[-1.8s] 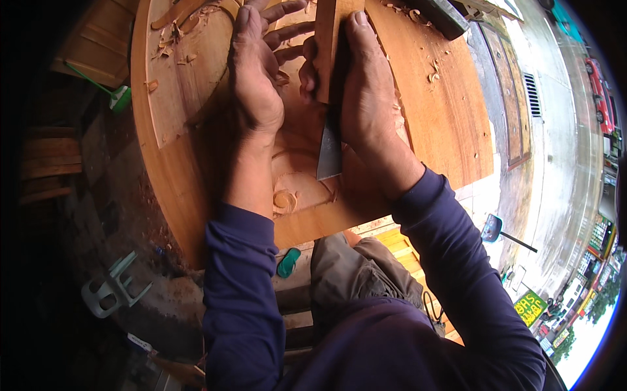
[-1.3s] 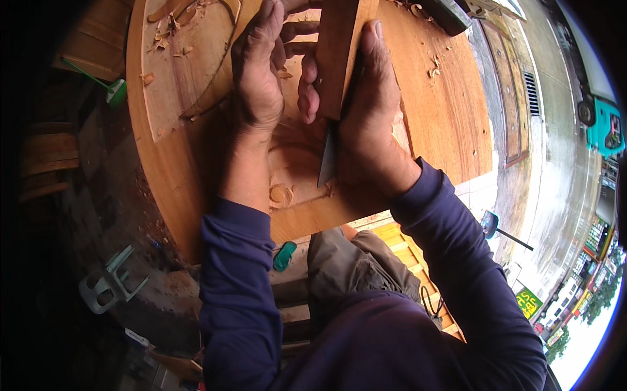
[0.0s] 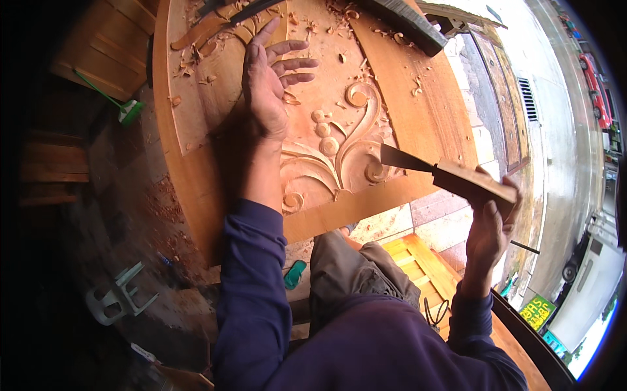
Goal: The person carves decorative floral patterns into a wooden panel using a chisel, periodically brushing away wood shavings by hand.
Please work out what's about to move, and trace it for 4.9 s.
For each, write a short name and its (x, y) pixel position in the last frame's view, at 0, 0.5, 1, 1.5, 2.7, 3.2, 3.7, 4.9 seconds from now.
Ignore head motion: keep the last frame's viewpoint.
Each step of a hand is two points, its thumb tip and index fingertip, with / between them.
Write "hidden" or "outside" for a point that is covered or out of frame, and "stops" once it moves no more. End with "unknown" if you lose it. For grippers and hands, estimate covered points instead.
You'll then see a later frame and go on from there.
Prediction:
wide flat chisel with wooden handle: (449, 176) (398, 236) (353, 190) (351, 184) (381, 172) (389, 266) (401, 247) (415, 224)
left hand: (250, 47)/(279, 24) (296, 59)/(305, 36) (388, 264)/(367, 247) (380, 260)/(363, 245) (385, 250)/(403, 229) (288, 168)/(287, 125) (341, 241)/(362, 213) (313, 151)/(308, 147)
right hand: (488, 202)/(502, 176) (393, 269)/(403, 232) (356, 272)/(356, 260) (347, 271)/(352, 256) (361, 263)/(373, 238) (373, 292)/(398, 265) (390, 273)/(404, 248) (410, 246)/(416, 224)

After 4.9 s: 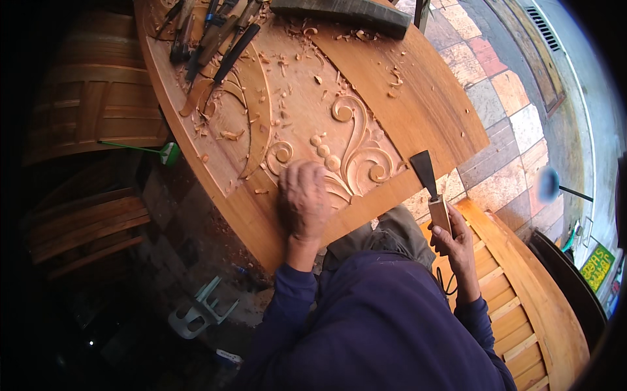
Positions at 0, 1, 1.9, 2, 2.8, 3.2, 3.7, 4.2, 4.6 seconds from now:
wide flat chisel with wooden handle: (438, 205) (407, 239) (359, 204) (360, 202) (309, 138) (289, 146) (291, 148) (293, 148) (294, 140)
left hand: (323, 169)/(318, 167) (406, 255)/(403, 233) (417, 250)/(410, 223) (416, 247)/(408, 221) (246, 153)/(240, 131) (232, 136)/(221, 109) (237, 131)/(223, 109) (243, 131)/(231, 111) (243, 129)/(237, 106)
right hand: (434, 228)/(441, 203) (415, 259)/(415, 231) (408, 259)/(407, 230) (412, 258)/(409, 233) (279, 102)/(271, 88) (257, 116)/(243, 98) (253, 111)/(237, 93) (263, 115)/(247, 99) (270, 94)/(257, 100)

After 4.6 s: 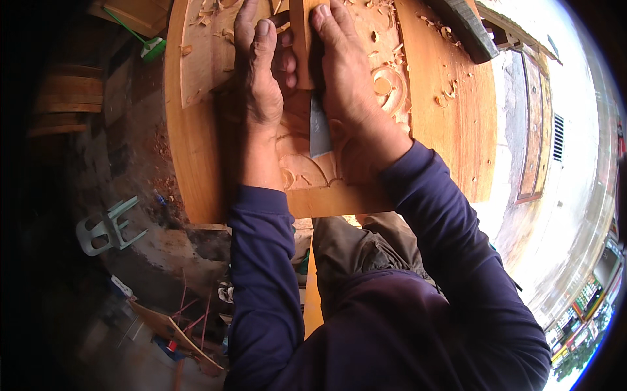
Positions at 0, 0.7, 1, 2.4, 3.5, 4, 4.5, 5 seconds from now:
wide flat chisel with wooden handle: (310, 78) (317, 90) (319, 89) (326, 102) (458, 174) (427, 213) (341, 205) (328, 172)
left hand: (261, 30)/(269, 7) (308, 30)/outside (307, 32)/outside (319, 47)/outside (202, 49)/(203, 23) (289, 121)/(286, 94) (424, 241)/(417, 214) (401, 222)/(384, 207)
right hand: (324, 11)/(303, 9) (330, 31)/(329, 4) (336, 24)/(322, 3) (355, 36)/(334, 5) (491, 203)/(518, 174) (430, 247)/(438, 207) (411, 267)/(407, 227) (393, 249)/(383, 219)

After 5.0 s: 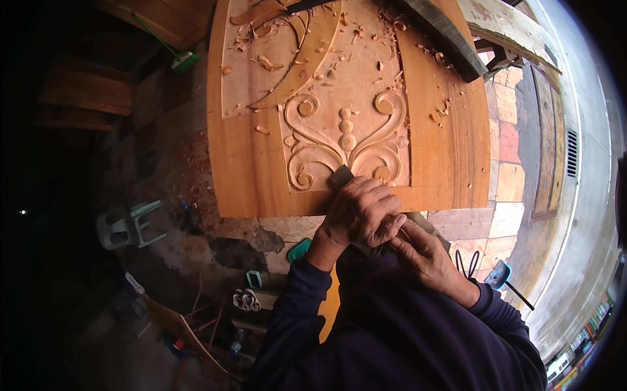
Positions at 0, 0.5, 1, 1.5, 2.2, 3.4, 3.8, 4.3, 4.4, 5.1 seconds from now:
wide flat chisel with wooden handle: (342, 177) (341, 175) (340, 173) (339, 176) (338, 171) (311, 159) (326, 158) (325, 158) (322, 155) (317, 152)
left hand: (402, 220)/(388, 208) (396, 217)/(384, 212) (394, 214)/(379, 210) (393, 219)/(378, 214) (391, 211)/(379, 207) (372, 175)/(368, 174) (395, 181)/(385, 172) (379, 169)/(377, 165) (380, 167)/(380, 164) (375, 160)/(376, 155)
right hand: (395, 243)/(387, 219) (388, 246)/(382, 225) (386, 242)/(381, 220) (387, 244)/(380, 222) (387, 236)/(384, 213) (384, 200)/(374, 182) (398, 190)/(385, 180) (397, 188)/(380, 176) (400, 186)/(385, 179) (395, 179)/(385, 177)

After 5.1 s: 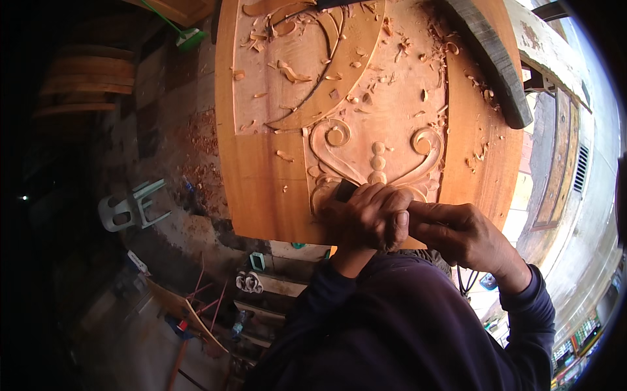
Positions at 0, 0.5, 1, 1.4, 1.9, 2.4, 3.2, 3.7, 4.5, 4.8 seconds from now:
wide flat chisel with wooden handle: (345, 192) (343, 198) (457, 229) (369, 221) (368, 212) (370, 208) (427, 259) (342, 128) (350, 137) (351, 137)
left hand: (405, 208)/(405, 198) (398, 207)/(398, 197) (322, 217)/(312, 186) (421, 261)/(419, 237) (421, 250)/(409, 246) (419, 246)/(405, 243) (419, 251)/(413, 229) (284, 73)/(299, 38) (310, 70)/(320, 45) (316, 74)/(321, 43)
right hand: (423, 238)/(412, 228) (424, 240)/(406, 232) (472, 251)/(466, 225) (428, 273)/(420, 249) (412, 275)/(407, 249) (409, 272)/(404, 246) (442, 297)/(443, 231) (329, 71)/(318, 54) (348, 81)/(326, 71) (356, 81)/(335, 85)

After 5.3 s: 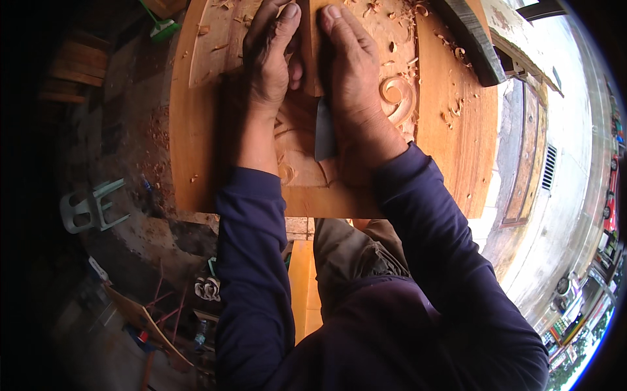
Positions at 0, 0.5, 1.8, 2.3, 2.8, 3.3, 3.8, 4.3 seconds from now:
wide flat chisel with wooden handle: (315, 80) (336, 89) (357, 96) (460, 142) (473, 188) (468, 228) (406, 282) (330, 288)
left hand: (289, 5)/outside (318, 17)/outside (356, 44)/(374, 12) (232, 0)/outside outside (311, 9)/(330, 5) (266, 184)/(284, 156) (354, 289)/(373, 277)
right hand: (328, 13)/(303, 24) (362, 23)/(323, 27) (409, 52)/(349, 43) (507, 121)/(476, 99) (507, 191)/(512, 175) (487, 241)/(508, 235) (398, 291)/(442, 292) (317, 342)/(346, 290)

